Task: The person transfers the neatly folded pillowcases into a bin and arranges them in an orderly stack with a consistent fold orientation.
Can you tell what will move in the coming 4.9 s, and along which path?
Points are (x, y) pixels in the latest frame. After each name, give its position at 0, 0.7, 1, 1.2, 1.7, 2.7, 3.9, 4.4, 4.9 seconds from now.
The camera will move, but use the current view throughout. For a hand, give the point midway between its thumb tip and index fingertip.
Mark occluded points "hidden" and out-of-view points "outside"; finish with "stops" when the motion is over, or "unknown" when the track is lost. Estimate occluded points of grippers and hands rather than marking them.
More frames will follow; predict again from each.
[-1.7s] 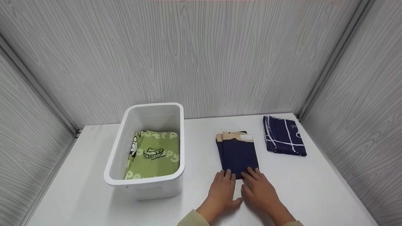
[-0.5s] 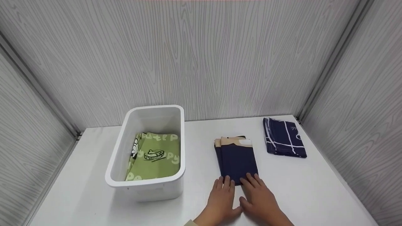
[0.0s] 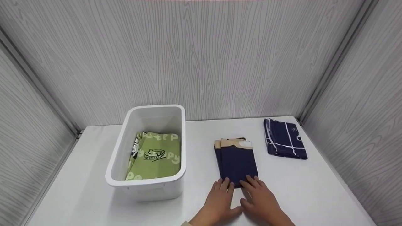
folded navy pillowcase with beige band: (237, 163) (237, 162) (237, 163) (237, 164) (237, 164) (234, 171) (232, 172) (231, 171) (231, 169)
left hand: (235, 192) (214, 157) (209, 157) (211, 156) (209, 157) (210, 161) stops
right hand: (238, 186) (256, 158) (255, 156) (256, 156) (257, 157) (248, 160) (242, 164) (240, 166) (242, 161)

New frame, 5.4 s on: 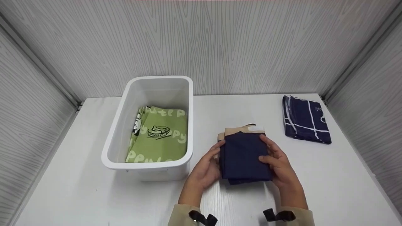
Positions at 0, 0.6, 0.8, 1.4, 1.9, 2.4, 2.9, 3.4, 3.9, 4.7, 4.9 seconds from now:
left hand: (220, 141) (223, 144) (223, 146) (223, 151) (223, 150) (223, 146) (223, 145) (223, 145) (223, 145) (227, 143) (226, 140)
right hand: (257, 144) (255, 148) (252, 148) (251, 151) (251, 151) (252, 148) (253, 147) (254, 147) (256, 146) (262, 143) (261, 140)

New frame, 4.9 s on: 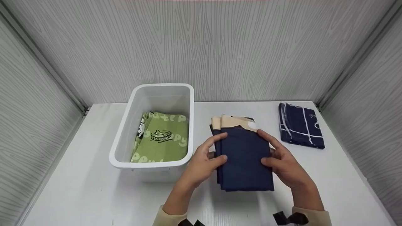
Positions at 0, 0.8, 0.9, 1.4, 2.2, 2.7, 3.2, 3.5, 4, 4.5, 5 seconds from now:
folded navy pillowcase with beige band: (243, 154) (226, 145) (223, 143) (210, 138) (183, 128) (168, 129) (164, 123) (163, 125) (161, 126) (155, 125) (155, 125)
left hand: (224, 143) (206, 134) (203, 132) (188, 127) (159, 118) (148, 119) (149, 116) (150, 118) (149, 118) (142, 117) (143, 116)
right hand: (256, 143) (240, 135) (237, 133) (225, 126) (199, 117) (180, 118) (173, 114) (169, 117) (166, 117) (161, 116) (162, 117)

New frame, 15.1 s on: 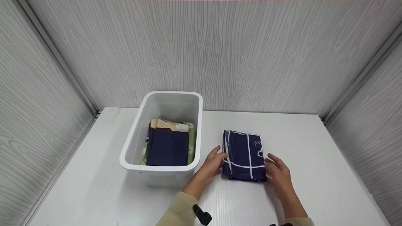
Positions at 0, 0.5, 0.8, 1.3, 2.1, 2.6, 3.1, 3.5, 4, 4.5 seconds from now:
folded navy pillowcase with white grid lines: (244, 156) (243, 158) (244, 158) (245, 158) (247, 162) (246, 164) stops
left hand: (221, 147) (223, 148) (223, 147) (223, 147) (227, 148) (227, 147) (230, 148) (230, 148) (229, 149) (229, 153)

